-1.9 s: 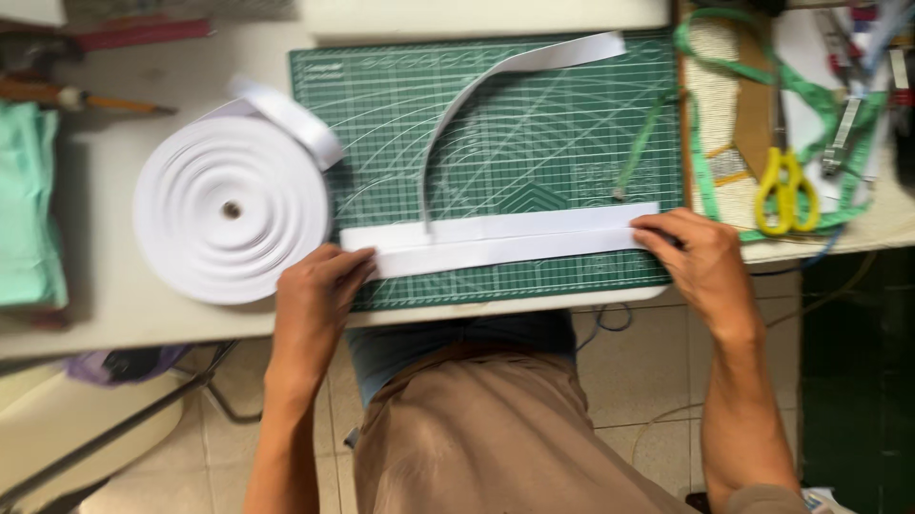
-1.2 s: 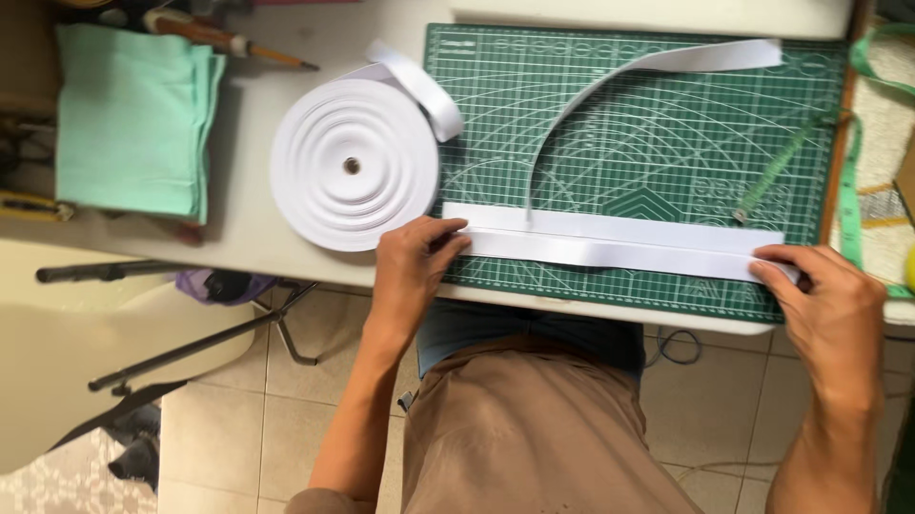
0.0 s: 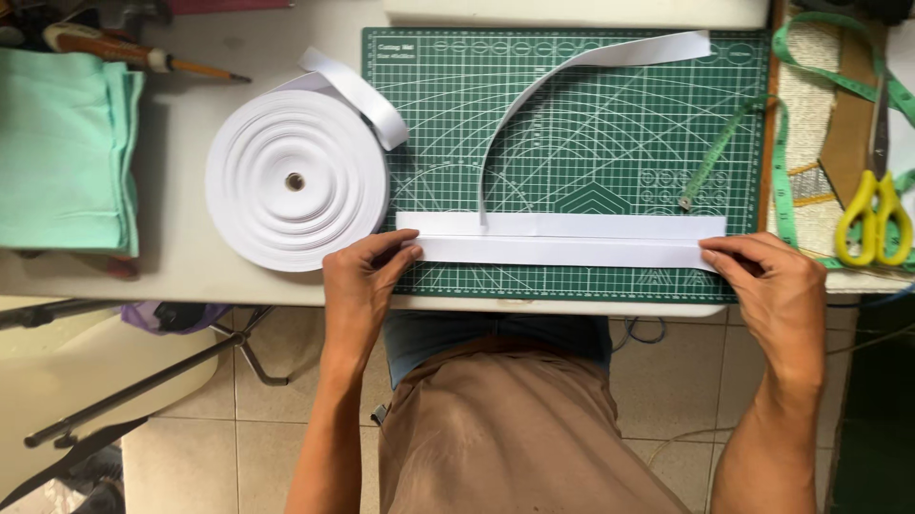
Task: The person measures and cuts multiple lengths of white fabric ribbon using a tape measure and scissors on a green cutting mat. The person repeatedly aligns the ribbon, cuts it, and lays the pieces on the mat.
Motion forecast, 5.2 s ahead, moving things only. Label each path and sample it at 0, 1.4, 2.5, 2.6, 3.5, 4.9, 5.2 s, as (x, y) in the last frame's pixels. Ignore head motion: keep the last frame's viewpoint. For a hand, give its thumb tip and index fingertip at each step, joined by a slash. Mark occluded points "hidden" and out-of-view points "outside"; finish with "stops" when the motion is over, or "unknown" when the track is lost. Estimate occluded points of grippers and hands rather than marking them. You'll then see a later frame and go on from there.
left hand: (417, 248)/(413, 229) (417, 253)/(425, 225) (419, 251)/(411, 244) (419, 254)/(412, 245) (416, 264)/(417, 250) (412, 266)/(417, 250) (416, 256)/(421, 236)
right hand: (709, 253)/(712, 238) (707, 254)/(709, 240) (700, 273)/(710, 254) (700, 272)/(712, 249) (714, 281)/(708, 259) (714, 287)/(709, 267) (707, 271)/(706, 256)

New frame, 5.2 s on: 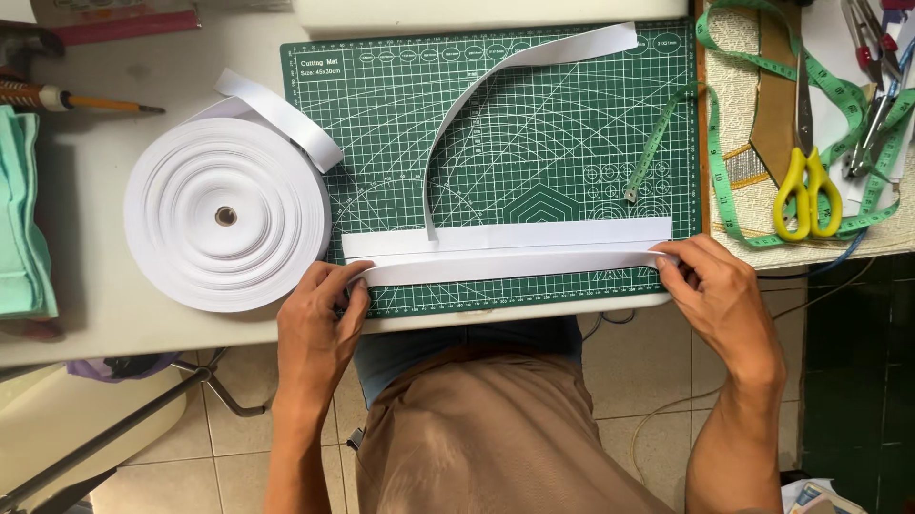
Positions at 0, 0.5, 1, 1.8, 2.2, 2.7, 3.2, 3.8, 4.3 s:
left hand: (366, 282)/(368, 260) (369, 284)/(369, 245) (365, 296)/(370, 261) (368, 282)/(365, 257) (384, 286)/(373, 268) (375, 294)/(372, 278) (370, 289)/(368, 262) (380, 296)/(365, 268) (384, 295)/(373, 281)
right hand: (660, 263)/(657, 247) (655, 260)/(650, 222) (658, 273)/(655, 248) (658, 255)/(658, 234) (654, 263)/(662, 243) (663, 264)/(661, 250) (665, 259)/(663, 233) (647, 274)/(655, 242) (653, 273)/(660, 256)

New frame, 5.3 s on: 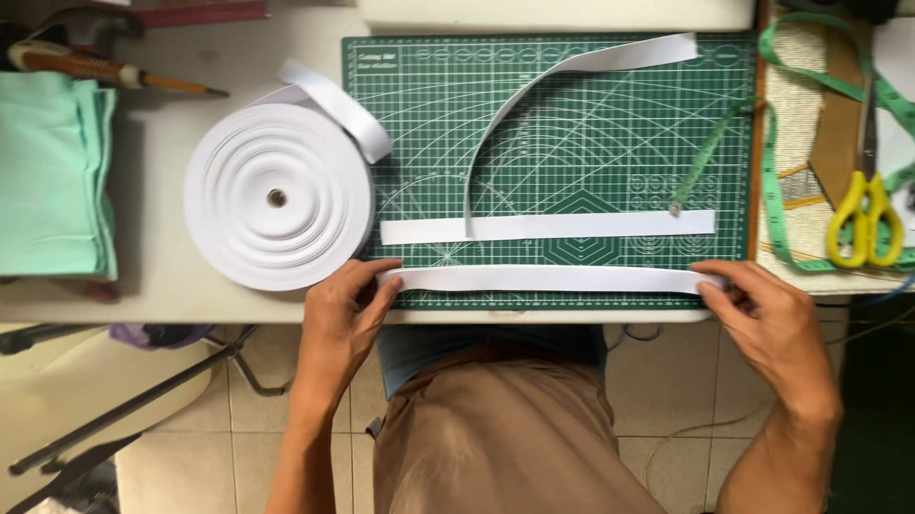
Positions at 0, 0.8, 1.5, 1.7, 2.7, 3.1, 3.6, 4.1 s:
white ribbon strip: (548, 226) (555, 233) (561, 278) (558, 280) (556, 283) (549, 303) stops
white ribbon strip: (543, 74) (543, 74) (543, 74) (543, 74) (543, 74) (553, 89) (570, 293) (592, 322)
left hand: (399, 282)/(396, 262) (395, 252)/(407, 221) (405, 275)/(404, 259) (403, 279)/(402, 264) (439, 291)/(425, 255) (498, 249)/(499, 240) (439, 293)/(449, 268) (608, 394)/(619, 322)
right hand: (701, 289)/(700, 265) (699, 240)/(705, 221) (715, 276)/(720, 262) (711, 279)/(716, 265) (676, 299)/(682, 262) (683, 284)/(694, 257) (671, 319)/(670, 294) (626, 379)/(617, 360)

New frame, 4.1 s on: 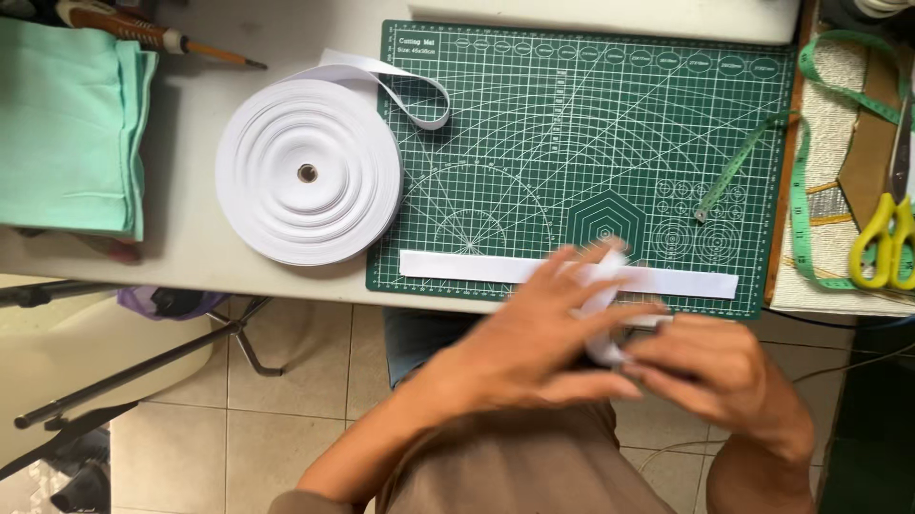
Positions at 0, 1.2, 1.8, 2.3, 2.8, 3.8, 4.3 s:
white ribbon strip: (608, 317) (555, 274) (577, 272) (574, 266) (546, 264) stops
roll of white ribbon: (307, 173) (307, 173) (307, 173) (307, 173) (307, 173) (273, 187) (257, 215)
white ribbon strip: hidden hidden hidden hidden hidden (501, 102) (540, 109)
left hand: (627, 382)/(643, 312) (407, 263)/(408, 253) (416, 253)/(412, 238) (414, 247)/(404, 222) (419, 181)/(393, 136) (357, 139)/(361, 107) (357, 99)/(357, 114)
right hand: (638, 375)/(631, 356) (726, 285)/(729, 271) (726, 284)/(737, 274) (720, 276)/(731, 271) (504, 179)/(491, 133) (624, 106)/(642, 109) (711, 132)/(711, 122)

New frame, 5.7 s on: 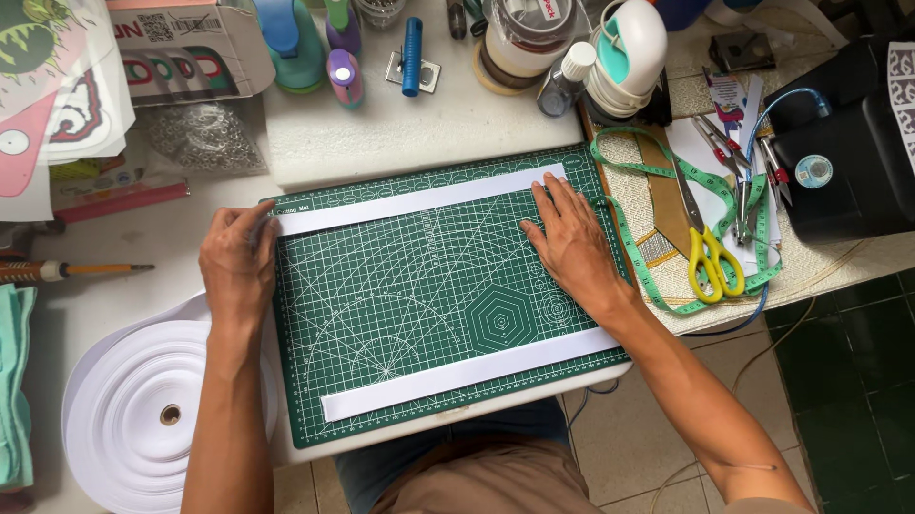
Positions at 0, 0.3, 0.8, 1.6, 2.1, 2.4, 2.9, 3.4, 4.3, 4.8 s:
white ribbon strip: (420, 200) (420, 196) (406, 191) (413, 191) (419, 188) (419, 177) (411, 170) (413, 169) (419, 204) (439, 231)
left hand: (274, 220)/(271, 202) (270, 214)/(268, 206) (247, 212)/(247, 208) (265, 212)/(261, 214) (269, 201)/(261, 194) (264, 199)/(264, 192) (257, 188)/(254, 184) (259, 187)/(251, 187) (274, 225)/(255, 231) (411, 325)/(410, 326)
right hand: (524, 225)/(538, 185) (523, 223)/(534, 183) (506, 224)/(518, 179) (510, 224)/(520, 179) (514, 223)/(525, 178) (506, 210)/(517, 165) (501, 205)/(511, 161) (501, 206)/(511, 162) (506, 236)/(519, 186) (613, 251)/(618, 225)

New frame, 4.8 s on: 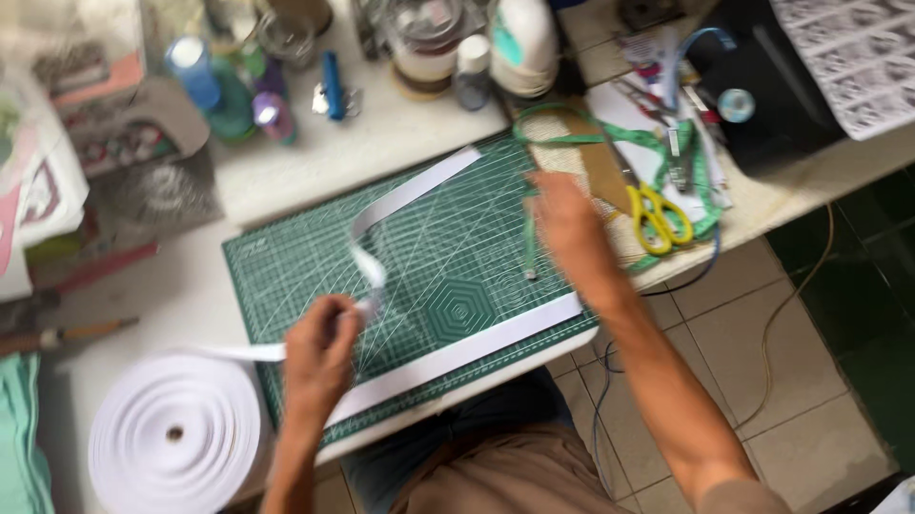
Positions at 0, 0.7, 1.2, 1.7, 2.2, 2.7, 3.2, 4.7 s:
white ribbon strip: (365, 221) (373, 213) (354, 217) (351, 225) (352, 224) (353, 223) (353, 221) (348, 235)
yellow-handled scissors: (640, 193) (676, 180) (482, 374) (453, 371) (459, 364) (461, 361) (462, 359) (613, 207)
left hand: (353, 310)/(356, 313) (377, 306)/(389, 312) (348, 304)/(362, 302) (361, 311)/(373, 307) (360, 318)/(370, 311) (362, 319)/(369, 312) (361, 315)/(368, 310) (267, 317)/(279, 312)
right hand: (534, 208)/(534, 183) (681, 205)/(690, 183) (501, 428)/(473, 386) (465, 415)/(448, 378) (466, 406)/(449, 365) (467, 404)/(454, 361) (470, 403)/(457, 358) (627, 230)/(639, 216)

